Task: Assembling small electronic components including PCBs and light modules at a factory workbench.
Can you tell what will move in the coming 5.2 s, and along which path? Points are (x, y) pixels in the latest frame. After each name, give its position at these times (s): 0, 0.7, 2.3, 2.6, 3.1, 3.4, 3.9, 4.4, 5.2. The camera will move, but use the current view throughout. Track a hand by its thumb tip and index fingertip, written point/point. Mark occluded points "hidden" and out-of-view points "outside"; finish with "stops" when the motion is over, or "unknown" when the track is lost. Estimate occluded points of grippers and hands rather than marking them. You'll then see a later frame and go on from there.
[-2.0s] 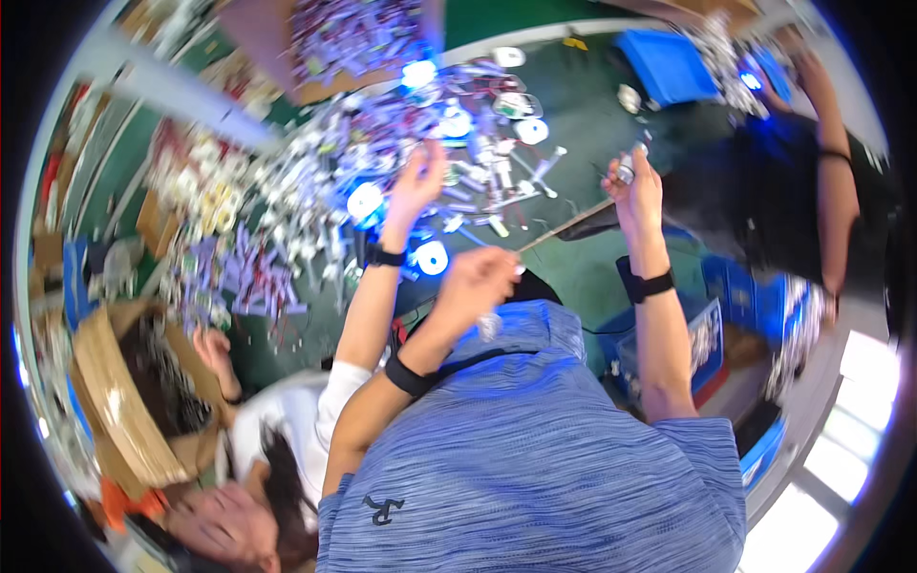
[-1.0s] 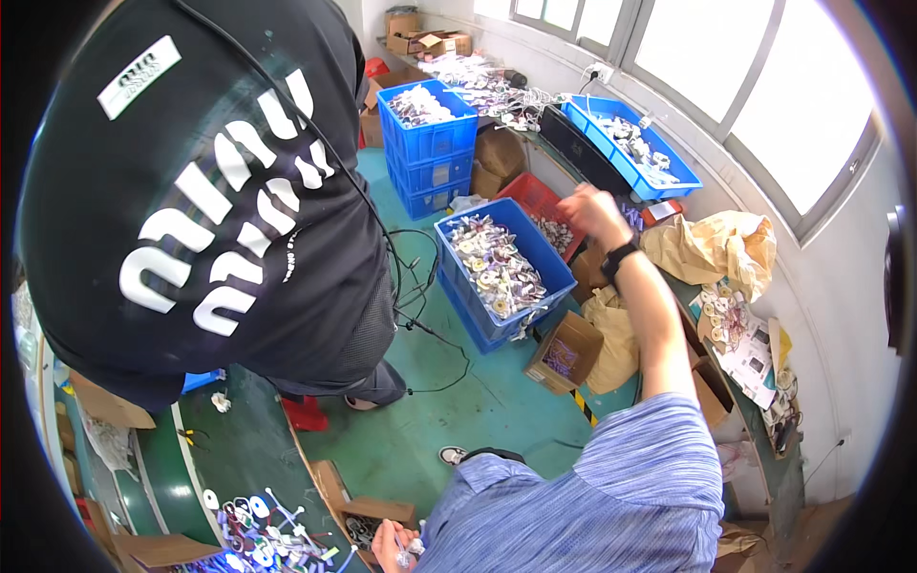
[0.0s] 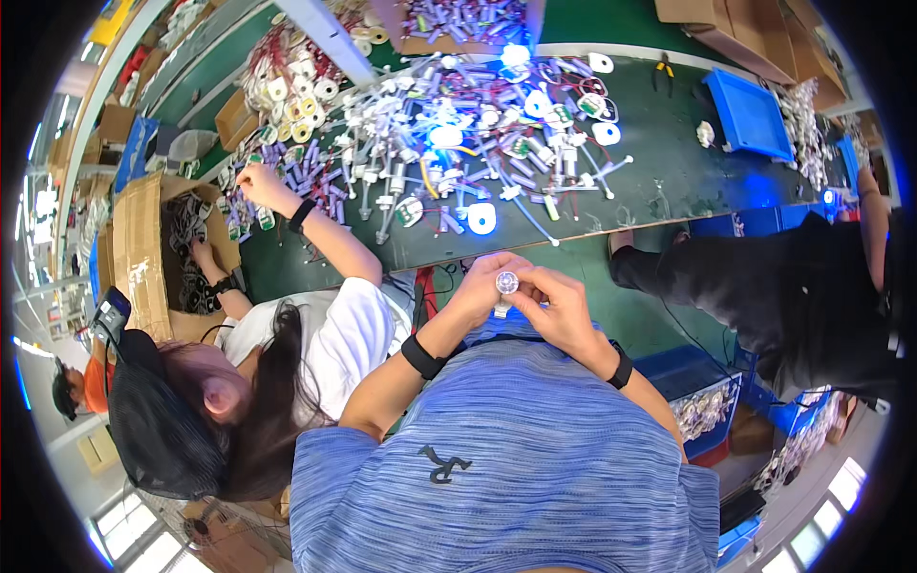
clear tube assembly with white valve: (506, 286) (414, 253) (419, 229) (413, 233) (391, 233) (384, 213) (395, 190) (398, 185) (401, 204)
silver pump motor with white head: hidden hidden hidden hidden (488, 100) (484, 104) (490, 165) (510, 167) (525, 184)
left hand: (522, 264)/(529, 270) (440, 265)/(457, 269) (444, 233)/(457, 235) (438, 238)/(451, 239) (398, 227)/(417, 222) (425, 212)/(429, 208) (437, 186)/(438, 177) (443, 181)/(446, 178) (458, 191)/(466, 186)
right hand: (510, 296)/(513, 276) (458, 174)/(463, 173) (492, 130)/(500, 140) (492, 120)/(494, 128) (498, 94)/(483, 107) (494, 99)/(469, 112) (482, 191)/(472, 154) (496, 195)/(491, 154) (506, 208)/(504, 166)

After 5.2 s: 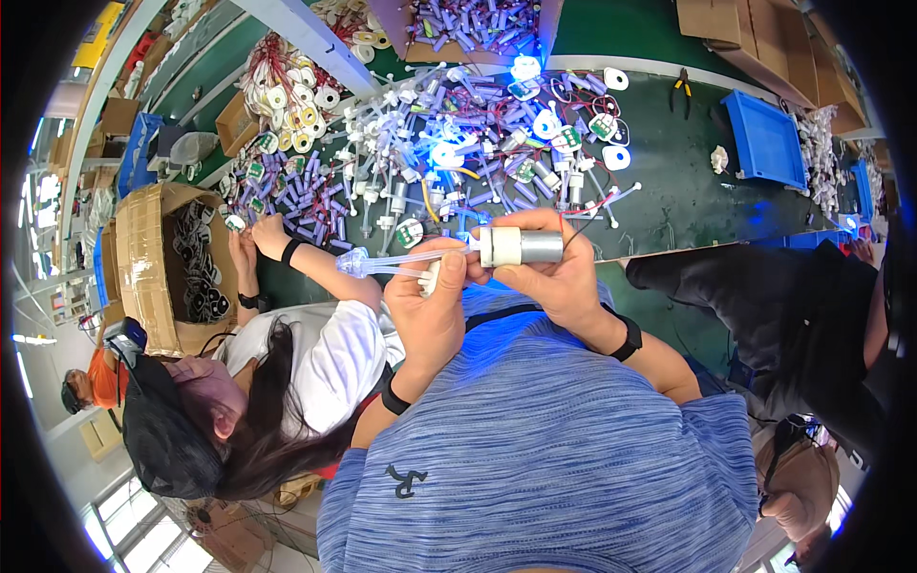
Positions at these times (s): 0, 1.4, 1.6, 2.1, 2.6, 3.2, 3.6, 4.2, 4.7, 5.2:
clear tube assembly with white valve: (393, 265) (400, 258) (449, 221) (479, 233) hidden hidden hidden hidden hidden hidden
silver pump motor with white head: (521, 246) (515, 251) (533, 210) (533, 275) hidden hidden hidden hidden hidden hidden
white disc module with green circuit board: (410, 232) (410, 232) (410, 232) (410, 232) (410, 232) (410, 232) (404, 231) (431, 246) (464, 278) (479, 267)
left hand: (451, 254)/(461, 243) (468, 255)/(472, 237) (465, 233)/(480, 213) (484, 245)/(478, 212) (486, 294)/(490, 285) (408, 244)/(396, 226) (409, 239)/(394, 224) (429, 250)/(429, 225) (469, 285)/(468, 281) (466, 280)/(461, 247)
right hand: (499, 273)/(501, 225) (492, 279)/(497, 227) (505, 236)/(513, 195) (536, 295)/(527, 267) (509, 307)/(512, 287) (516, 284)/(514, 279) (516, 278)/(516, 273) (508, 273)/(509, 269) (493, 287)/(494, 282) (509, 281)/(508, 271)

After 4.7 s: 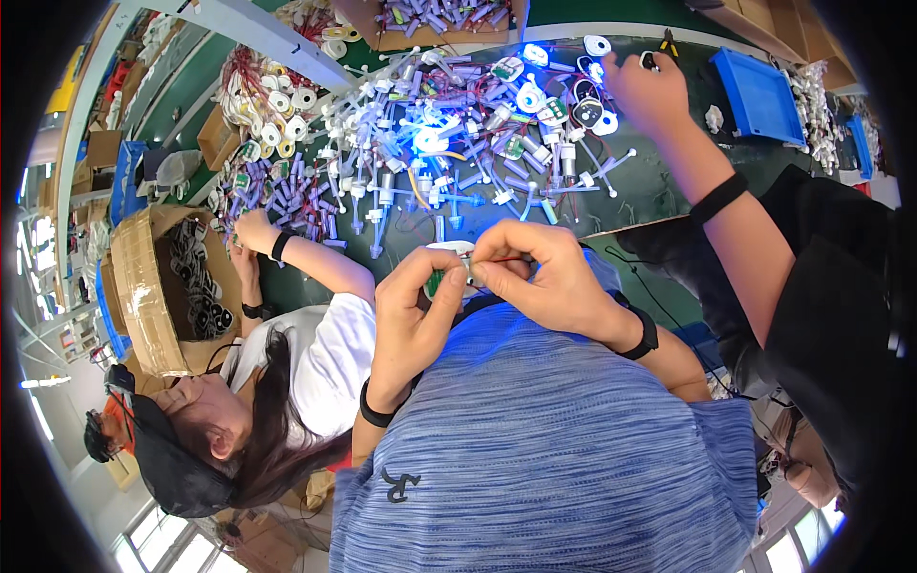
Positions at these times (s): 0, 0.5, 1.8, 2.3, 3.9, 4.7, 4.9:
clear tube assembly with white valve: hidden hidden hidden hidden (532, 183) (750, 122) (753, 113)
silver pump motor with white head: hidden hidden hidden (473, 160) (521, 210) (737, 119) (744, 108)
white disc module with green circuit board: (449, 266) (493, 223) (519, 192) (540, 111) (749, 156) hidden hidden
left hand: (459, 273)/(458, 268) (454, 268)/(446, 233) (440, 213)/(440, 192) (380, 139)/(389, 123) (472, 98)/(505, 60) (743, 65)/(740, 68) (751, 73)/(747, 76)
right hand: (484, 273)/(485, 267) (500, 265)/(498, 254) (492, 210)/(476, 199) (510, 194)/(506, 159) (533, 201)/(567, 151) (744, 122)/(755, 121) (754, 112)/(759, 114)

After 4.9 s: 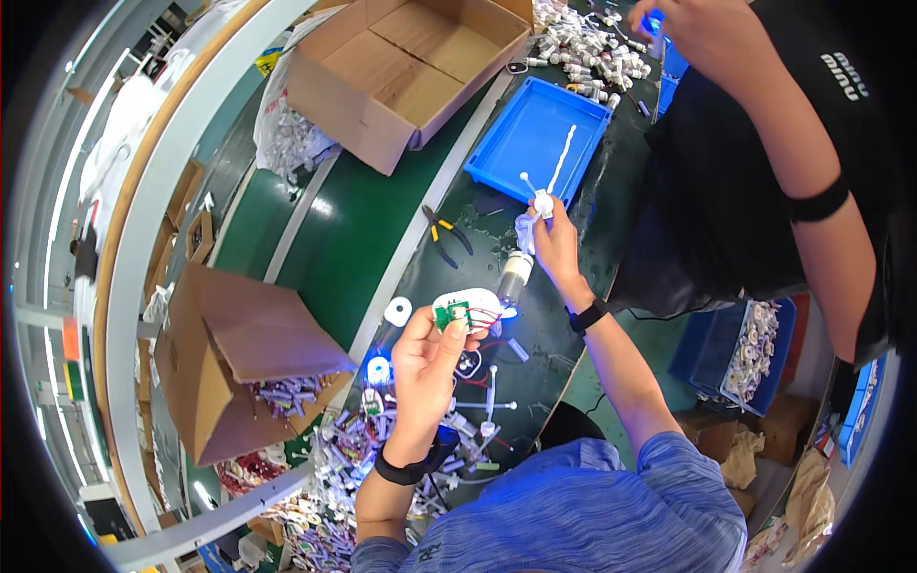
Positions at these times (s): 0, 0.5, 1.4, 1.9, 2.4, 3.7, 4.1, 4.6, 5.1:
clear tube assembly with white valve: (537, 209) (535, 178) (531, 180) (547, 185) (555, 184) (566, 178) stops
silver pump motor with white head: (513, 276) (508, 225) (503, 228) (528, 240) (542, 237) (553, 222) stops
white disc module with green circuit board: (466, 311) (472, 225) (467, 232) (503, 262) (532, 257) (541, 235) (541, 235) (529, 233) (538, 232)
left hand: (459, 321)/(465, 309) (469, 229)/(473, 226) (461, 236)/(464, 231) (508, 269)/(505, 257) (533, 268)/(527, 251) (541, 241)/(537, 237) (542, 241)/(538, 240) (531, 235)/(529, 234) (538, 238)/(536, 234)
right hand: (537, 212)/(543, 198) (532, 183)/(536, 186) (527, 185)/(533, 189) (541, 189)/(539, 186) (548, 185)/(546, 188) (561, 186)/(565, 195) stops

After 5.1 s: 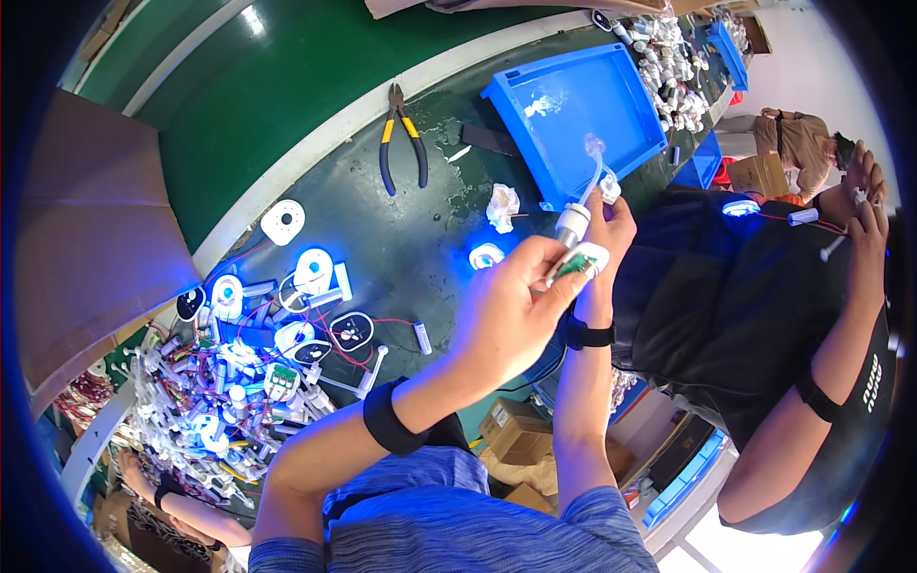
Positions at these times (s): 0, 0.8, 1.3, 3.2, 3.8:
clear tube assembly with white valve: (602, 175) (628, 179) (630, 180) (536, 521) (605, 493)
silver pump motor with white head: (570, 226) (600, 259) (602, 264) (497, 559) (590, 517)
white disc module with green circuit board: (579, 264) (609, 318) (615, 323) outside (588, 517)
left hand: (578, 276)/(571, 262) (609, 332)/(598, 319) (608, 340)/(602, 323) outside (598, 533)/(596, 525)
right hand: (593, 187)/(589, 197) (619, 191)/(615, 198) (621, 193)/(616, 200) (520, 534)/(518, 527) (578, 512)/(586, 500)

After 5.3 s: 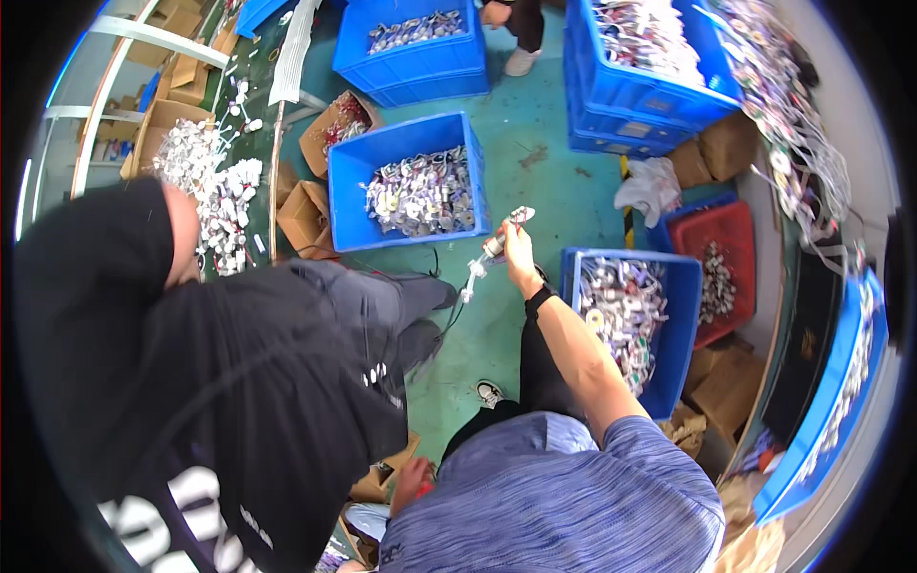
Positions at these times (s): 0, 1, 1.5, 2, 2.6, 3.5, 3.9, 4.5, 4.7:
left hand: (431, 468)/(430, 466) (462, 442)/(456, 441) (480, 490)/(475, 480) (482, 520)/(490, 513) (459, 544)/(468, 538) (340, 553)/(341, 547) (327, 546)/(328, 539) (307, 543)/(307, 537) (304, 549)/(303, 542)
right hand: (503, 223)/(495, 232) (445, 205)/(460, 187) (499, 306)/(503, 295) (487, 401)/(490, 393) (393, 490)/(400, 487) (315, 524)/(309, 520) (312, 524)/(309, 519) (309, 535)/(304, 532) (307, 520)/(313, 517)

